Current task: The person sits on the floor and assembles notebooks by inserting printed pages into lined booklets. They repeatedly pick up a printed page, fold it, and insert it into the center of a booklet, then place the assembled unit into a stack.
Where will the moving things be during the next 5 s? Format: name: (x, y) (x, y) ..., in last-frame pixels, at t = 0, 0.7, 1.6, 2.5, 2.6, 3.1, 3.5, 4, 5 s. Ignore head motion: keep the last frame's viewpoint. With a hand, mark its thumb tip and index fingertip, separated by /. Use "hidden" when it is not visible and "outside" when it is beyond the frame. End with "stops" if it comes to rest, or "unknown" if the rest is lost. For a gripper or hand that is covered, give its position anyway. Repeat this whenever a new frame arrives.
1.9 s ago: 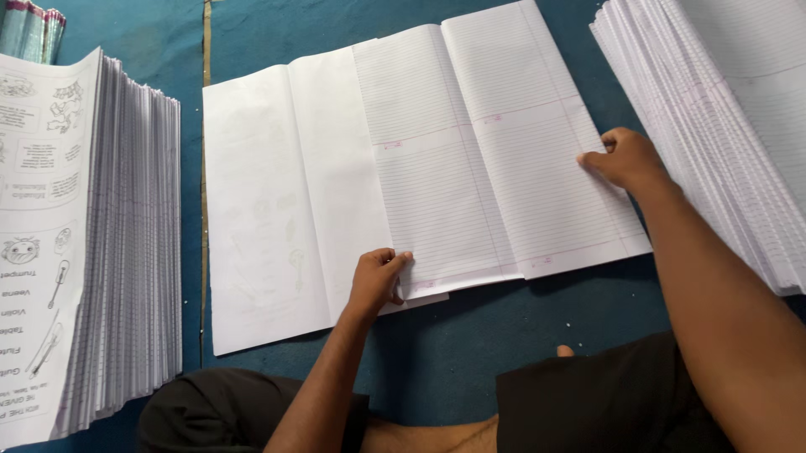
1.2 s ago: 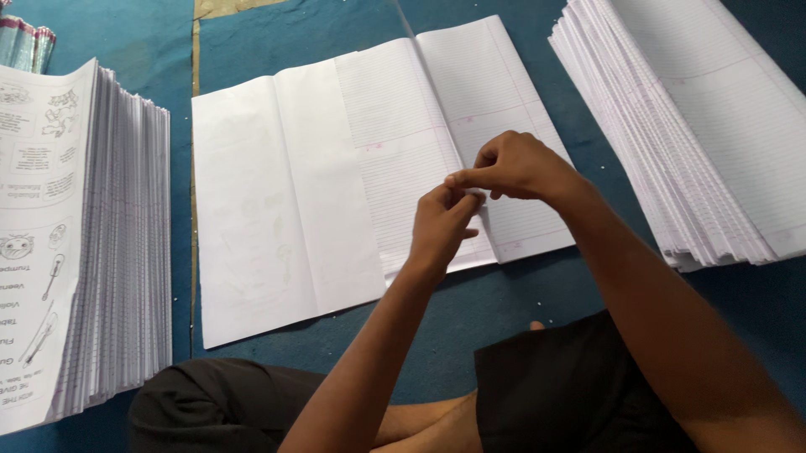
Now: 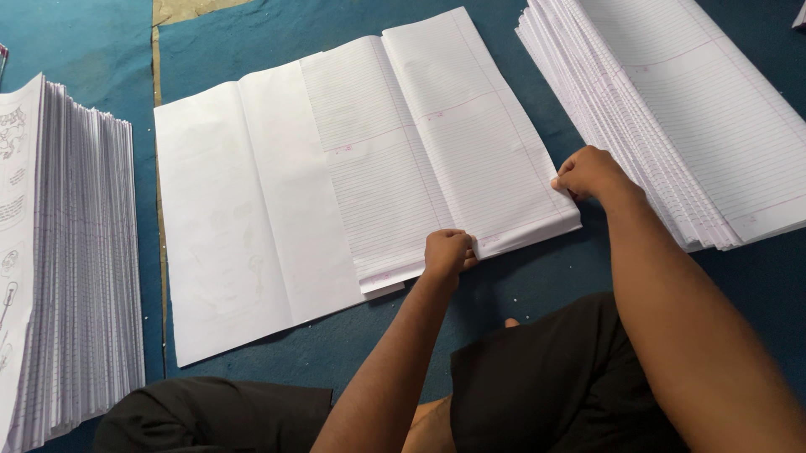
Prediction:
folded lined booklet: (476, 126) (475, 125) (459, 137) (348, 144) (336, 149) (324, 165) stops
left hand: (471, 237)/(472, 235) (478, 229)/(472, 229) (451, 242)/(450, 235) (230, 286)/(227, 284) (205, 295)/(196, 296) (204, 295)/(191, 293) (203, 284)/(203, 289) (213, 281)/(182, 279) (185, 258)/(183, 251)
right hand: (554, 186)/(561, 184) (530, 176)/(556, 170) (507, 196)/(515, 175) (398, 216)/(403, 194) (390, 221)/(394, 201) (381, 238)/(386, 218) stops

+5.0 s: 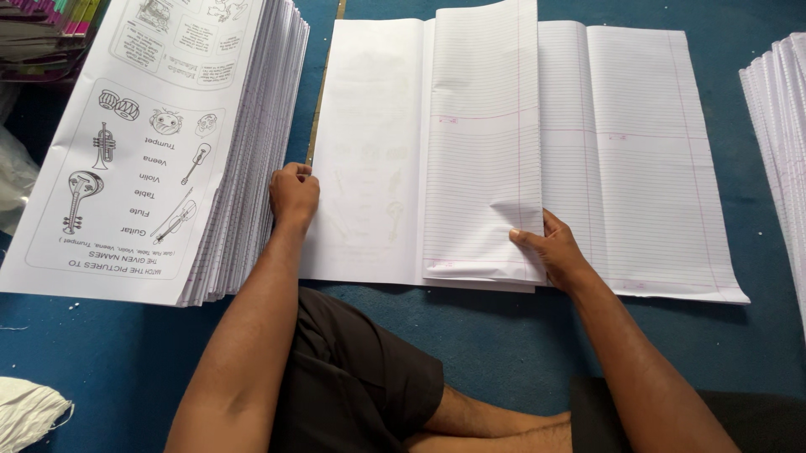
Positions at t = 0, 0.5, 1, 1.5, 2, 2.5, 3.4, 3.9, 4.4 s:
printed page with instrument pictures: (395, 148) (397, 150) (393, 150) (390, 151) (377, 149) (376, 149) (379, 148) (374, 154) (407, 147)
left hand: (309, 179)/(308, 170) (327, 182)/(323, 194) (327, 181)/(328, 197) (334, 170)/(342, 181) (358, 179)/(356, 198) (350, 172)/(351, 187) (347, 161)/(334, 171) (330, 190)/(322, 163) (389, 209)/(385, 218)
right hand: (512, 234)/(516, 216) (512, 234)/(516, 214) (512, 236)/(517, 215) (496, 216)/(531, 202) (380, 185)/(382, 207) (377, 187)/(373, 208) (374, 208)/(388, 217) (397, 206)/(404, 209) (445, 210)/(460, 215)

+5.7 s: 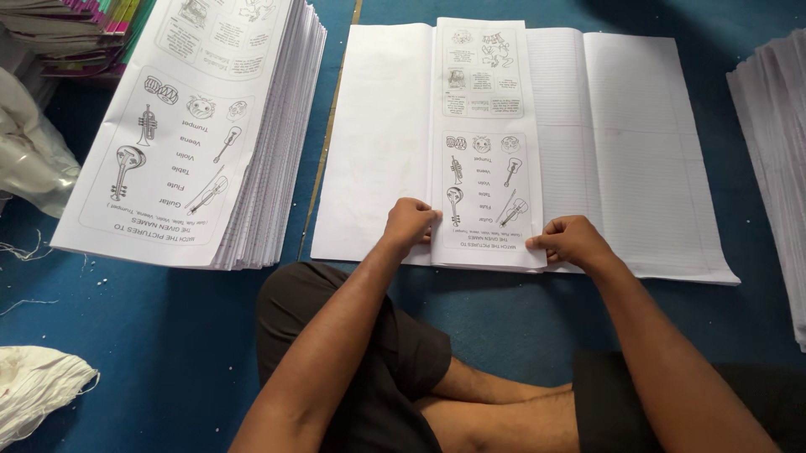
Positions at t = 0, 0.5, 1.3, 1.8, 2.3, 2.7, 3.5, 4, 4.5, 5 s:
printed page with instrument pictures: (485, 141) (483, 144) (444, 135) (438, 141) (455, 136) (466, 113) (502, 59) (508, 71) stops
left hand: (438, 214)/(434, 218) (449, 217)/(447, 217) (383, 191)/(383, 196) (387, 205)/(381, 209) (399, 194)/(405, 202) (414, 133)/(423, 131) (442, 86)/(447, 76) (439, 116)/(442, 118) (443, 118)/(447, 116) (444, 121)/(454, 118)
right hand: (529, 242)/(541, 244) (521, 241)/(540, 245) (498, 168)/(491, 210) (464, 185)/(465, 189) (485, 179)/(488, 157) (508, 176)/(508, 144) (539, 80)/(549, 53) (546, 93)/(554, 65) (549, 103)/(546, 84) (544, 109)/(544, 91)

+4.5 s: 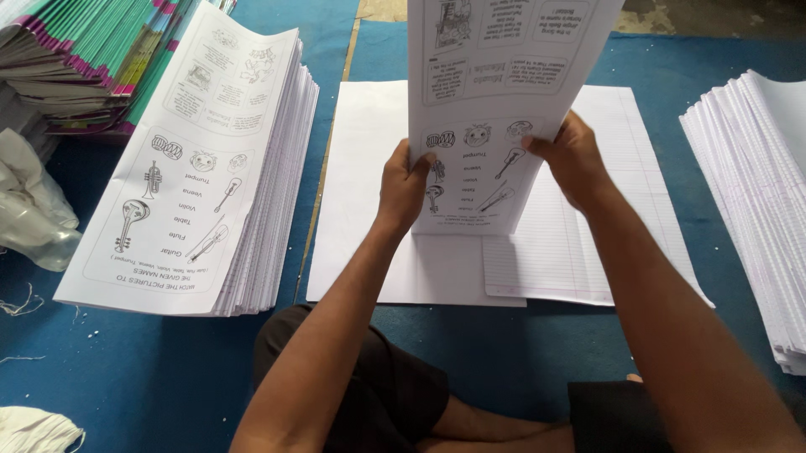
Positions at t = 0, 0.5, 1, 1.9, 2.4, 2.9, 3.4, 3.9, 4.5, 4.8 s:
printed page with instrument pictures: (491, 111) (491, 110) (494, 111) (360, 125) (245, 154) (237, 160) (235, 160) (237, 165) stops
left hand: (431, 153)/(435, 151) (432, 156)/(441, 153) (433, 166)/(440, 164) (303, 139)/(304, 138) (193, 168)/(194, 167) (179, 180)/(169, 174) (182, 174)/(174, 165) (186, 172)/(176, 164) (190, 145)/(182, 158) (172, 154)/(172, 169)
right hand: (523, 138)/(520, 122) (520, 143)/(519, 128) (515, 159)/(511, 149) (395, 154)/(397, 135) (277, 177)/(285, 161) (259, 189)/(284, 165) (229, 226)/(239, 180) (241, 236)/(242, 221) (271, 171)/(316, 149) (268, 179)/(314, 148)

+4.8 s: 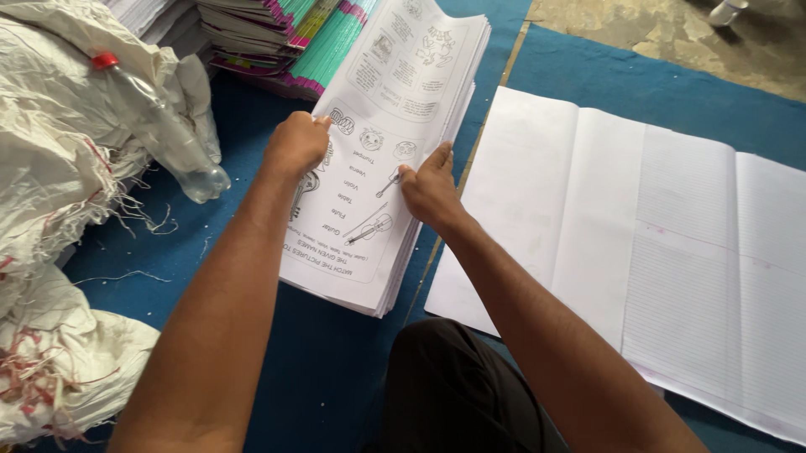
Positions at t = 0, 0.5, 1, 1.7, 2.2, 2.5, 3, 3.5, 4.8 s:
printed page with instrument pictures: (378, 146) (376, 141) (373, 140) (372, 143) (353, 126) stops
left hand: (327, 118)/(316, 132) (321, 118)/(313, 131) (319, 115)/(310, 128) (330, 116)/(289, 97) (444, 113)/(431, 92) (546, 199)/(533, 184) (593, 308)/(585, 303) (597, 309)/(592, 299) (598, 312)/(599, 299)
right hand: (404, 166)/(454, 145) (404, 169)/(416, 182) (406, 173)/(421, 182) (524, 169)/(516, 179) (601, 247)/(619, 242) (617, 298)/(627, 305) (596, 329)/(621, 327) (601, 342)/(619, 337) (615, 345)/(631, 353)

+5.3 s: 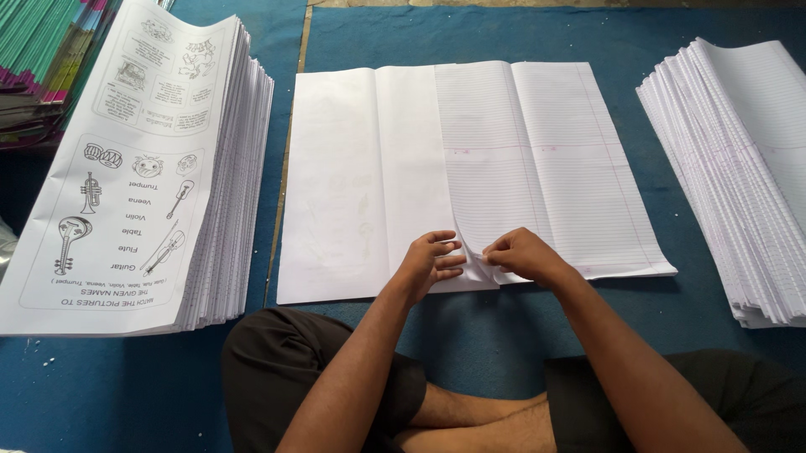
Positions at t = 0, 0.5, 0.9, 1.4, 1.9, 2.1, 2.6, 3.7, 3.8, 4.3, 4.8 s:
left hand: (447, 245)/(450, 235) (455, 246)/(459, 237) (457, 243)/(458, 248) (471, 232)/(467, 243) (464, 237)/(457, 251) (463, 237)/(459, 246) stops
right hand: (485, 260)/(487, 260) (489, 251)/(495, 257) (484, 258)/(493, 260) (476, 254)/(495, 262) (517, 253)/(530, 225) (513, 270)/(532, 222) (561, 276)/(528, 230) (551, 288)/(543, 239) (550, 282)/(549, 237) (694, 205)/(718, 185) (755, 221)/(789, 215)

